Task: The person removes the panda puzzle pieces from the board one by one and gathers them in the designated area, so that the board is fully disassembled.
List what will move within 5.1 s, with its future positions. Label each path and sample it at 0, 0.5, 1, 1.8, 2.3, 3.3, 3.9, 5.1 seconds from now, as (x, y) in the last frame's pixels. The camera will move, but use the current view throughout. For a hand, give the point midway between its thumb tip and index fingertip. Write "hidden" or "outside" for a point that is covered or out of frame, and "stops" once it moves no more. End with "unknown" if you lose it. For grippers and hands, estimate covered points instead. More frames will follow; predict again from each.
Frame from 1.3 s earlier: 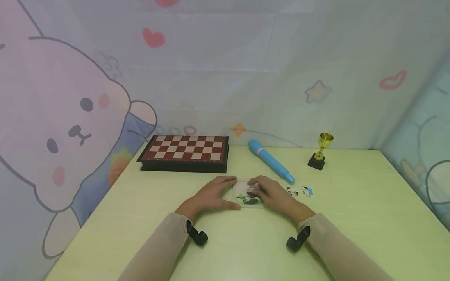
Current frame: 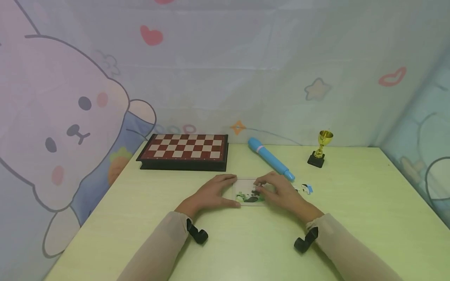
black and white panda puzzle piece: (259, 186) (283, 188) (303, 192) (297, 201) (297, 202) hidden hidden hidden
right hand: (253, 184) (273, 185) (293, 188) (290, 192) (289, 188) (250, 186) (254, 186) (253, 188)

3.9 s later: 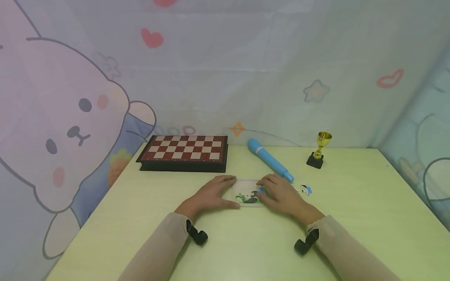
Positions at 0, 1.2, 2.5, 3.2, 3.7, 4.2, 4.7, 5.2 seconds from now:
blue and black edge puzzle piece: (259, 191) (259, 191) (259, 191) (258, 191) (259, 193) (260, 192) (261, 191) (269, 193)

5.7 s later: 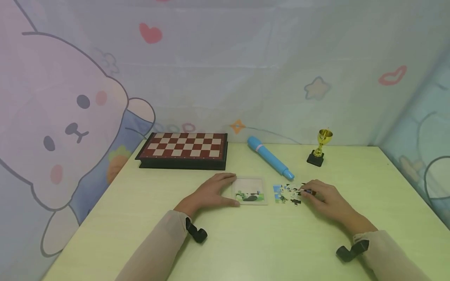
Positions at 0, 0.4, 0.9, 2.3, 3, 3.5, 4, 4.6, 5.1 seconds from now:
blue and black edge puzzle piece: (307, 190) (316, 195) (313, 198) stops
right hand: (295, 190) (305, 192) (304, 194) (303, 194) (301, 192) (238, 193) (237, 192) stops

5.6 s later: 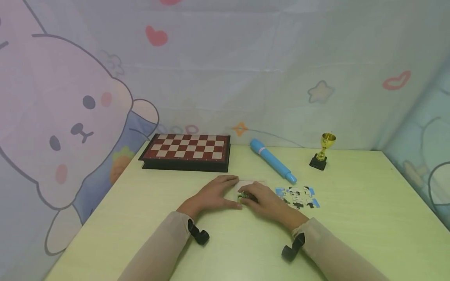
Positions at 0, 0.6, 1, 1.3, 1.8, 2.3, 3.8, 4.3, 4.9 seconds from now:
green and white corner puzzle piece: (243, 195) (245, 194) (245, 194) (247, 194) (256, 196) (289, 202) (286, 217) (286, 218) hidden
right hand: (238, 193) (242, 187) (242, 187) (243, 188) (254, 193) (282, 201) (278, 209) (278, 206) (246, 192)

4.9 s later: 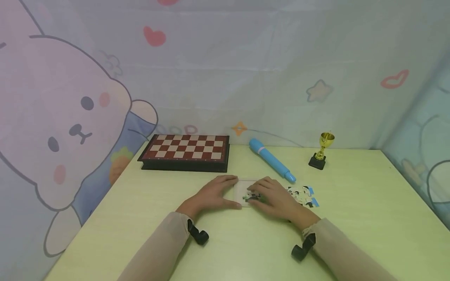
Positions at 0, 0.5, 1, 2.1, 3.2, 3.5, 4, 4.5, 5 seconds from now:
black and green edge puzzle piece: (250, 198) (250, 198) (250, 201) (250, 200) (249, 198) (250, 198) (262, 198) (294, 204) (302, 215)
right hand: (246, 192) (245, 197) (245, 199) (247, 199) (246, 195) (247, 196) (258, 197) (283, 202) (296, 209)

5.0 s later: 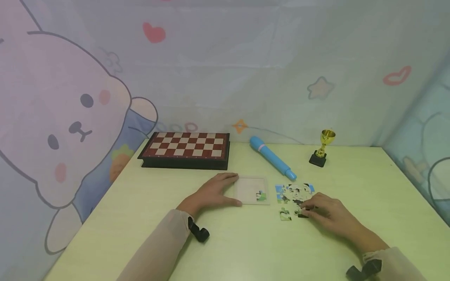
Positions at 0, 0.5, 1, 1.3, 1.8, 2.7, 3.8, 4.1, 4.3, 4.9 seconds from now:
right hand: (297, 207) (296, 209) (295, 209) (296, 210) (295, 210) (254, 192) (255, 196) (255, 196) (255, 195) (256, 192)

